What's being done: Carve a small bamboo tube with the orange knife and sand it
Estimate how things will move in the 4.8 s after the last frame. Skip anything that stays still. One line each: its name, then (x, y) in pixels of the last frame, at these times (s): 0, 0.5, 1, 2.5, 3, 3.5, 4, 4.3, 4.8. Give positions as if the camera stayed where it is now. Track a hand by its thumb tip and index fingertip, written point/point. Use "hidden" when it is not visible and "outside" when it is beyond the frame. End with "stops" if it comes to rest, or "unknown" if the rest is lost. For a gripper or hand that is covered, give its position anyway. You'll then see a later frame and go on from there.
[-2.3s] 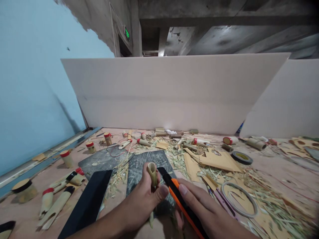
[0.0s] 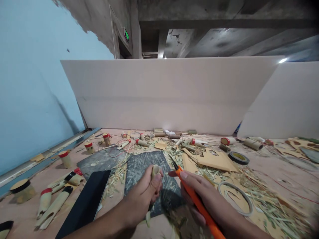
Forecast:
small green bamboo tube: (155, 175) (151, 176) hidden (150, 179) (150, 181) (151, 177) (151, 181) (150, 179) (152, 182)
orange utility knife: (193, 198) (179, 191) (176, 195) (173, 192) (172, 192) (180, 185) (176, 191) (175, 191) (173, 192)
left hand: (161, 173)/(163, 178) (166, 183)/(162, 176) unknown
right hand: (180, 170)/(170, 172) (176, 193)/(166, 173) (175, 198)/(162, 177) (174, 196)/(162, 177) (173, 197)/(163, 178) (177, 186)/(168, 168) (173, 196)/(164, 178) stops

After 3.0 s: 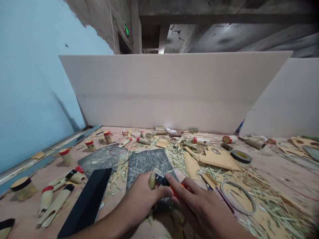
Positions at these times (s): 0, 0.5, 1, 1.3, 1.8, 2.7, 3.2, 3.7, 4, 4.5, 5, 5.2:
small green bamboo tube: (152, 180) (153, 175) (153, 179) (153, 177) (154, 181) (159, 177) (155, 180) (156, 178) (153, 178) (154, 175) stops
orange utility knife: (175, 191) (183, 184) (179, 190) (178, 190) (175, 190) (176, 190) (180, 180) (184, 189) (179, 190) (177, 192) (173, 199) (172, 204)
left hand: (174, 186)/(164, 189) (170, 178)/(162, 180) (174, 184)/(170, 181) (171, 180)/(167, 182) (167, 187)/(161, 189) (176, 188)/(171, 182) (170, 179)/(159, 190) (167, 178)/(164, 184) (171, 189)/(165, 178) (166, 178)/(167, 169) (164, 180)/(161, 169) (165, 180)/(165, 173)
right hand: (176, 195)/(165, 176) (180, 185)/(170, 166) (176, 195)/(166, 177) (176, 194)/(167, 175) (174, 196)/(166, 177) (175, 196)/(164, 175) (177, 182)/(172, 164) (181, 180)/(172, 181) (176, 191)/(164, 179) (173, 194)/(163, 172) unknown

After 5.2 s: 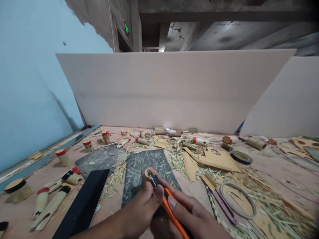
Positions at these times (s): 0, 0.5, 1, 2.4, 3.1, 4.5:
small green bamboo tube: (151, 177) (153, 179) (150, 176) (161, 189) (164, 200) (152, 186)
orange utility knife: (169, 208) (182, 187) (176, 194) (188, 191) (191, 195) (184, 184)
left hand: (162, 183)/(164, 174) (165, 185)/(164, 176) (164, 184)/(157, 176) (170, 193)/(170, 188) (178, 203)/(178, 212) (168, 184)/(155, 199)
right hand: (168, 194)/(154, 182) (180, 182)/(167, 176) (174, 200)/(161, 178) (172, 187)/(171, 188) (173, 186)/(181, 197) (180, 187)/(178, 168)

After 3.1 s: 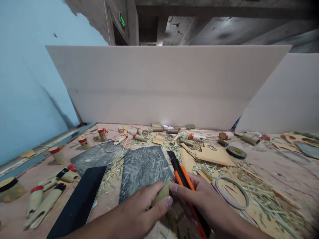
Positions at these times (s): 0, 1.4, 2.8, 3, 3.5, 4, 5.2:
small green bamboo tube: (161, 195) (150, 182) (149, 175) (149, 175) (150, 171) (151, 173) (149, 174)
orange utility knife: (187, 189) (181, 178) (183, 176) (188, 188) (180, 181) (170, 193) (179, 175)
left hand: (175, 197)/(175, 205) (165, 179)/(153, 194) (152, 162)/(154, 181) (149, 160)/(153, 182) (158, 171)/(156, 172) (170, 187)/(166, 177) (161, 172)/(155, 185)
right hand: (170, 181)/(178, 192) (177, 182)/(175, 163) (179, 177)/(173, 157) (179, 166)/(174, 186) (175, 183)/(167, 165) (172, 196)/(158, 176) (178, 177)/(171, 159)

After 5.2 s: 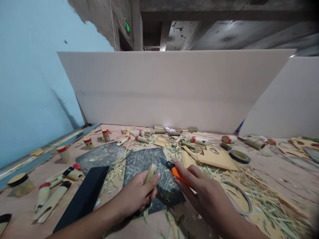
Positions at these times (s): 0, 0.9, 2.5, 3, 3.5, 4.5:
small green bamboo tube: (150, 175) (149, 181) (155, 173) (165, 177) (161, 186) (153, 180)
orange utility knife: (180, 177) (171, 187) (187, 174) (186, 176) (181, 182) (185, 195)
left hand: (162, 173)/(156, 186) (168, 184)/(160, 191) (158, 165)/(159, 170) (162, 171)/(167, 175) (167, 186)/(165, 194) (166, 181)/(157, 187)
right hand: (179, 179)/(172, 161) (172, 191)/(164, 174) (176, 173)/(172, 166) (174, 173)/(174, 179) (170, 182)/(171, 189) (225, 199)/(241, 211)

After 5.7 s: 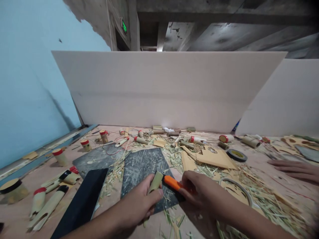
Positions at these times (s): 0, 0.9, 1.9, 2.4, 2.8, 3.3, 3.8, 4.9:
small green bamboo tube: (156, 183) (152, 180) (153, 178) (150, 177) (152, 180) stops
orange utility knife: (177, 187) (178, 179) (170, 192) (183, 170) (177, 186) (175, 195) (174, 187) (184, 172)
left hand: (165, 189)/(163, 181) (168, 187)/(157, 188) (170, 188)/(165, 186) (163, 175)/(156, 186) (167, 182)/(160, 189) (168, 188)/(167, 185) (169, 185)/(159, 192) (164, 177)/(153, 192)
right hand: (182, 188)/(185, 189) (181, 187)/(171, 170) (173, 199)/(165, 183) (185, 175)/(179, 159) (178, 190)/(168, 173) (175, 201)/(164, 182) (180, 187)/(171, 170) (183, 176)/(177, 160)

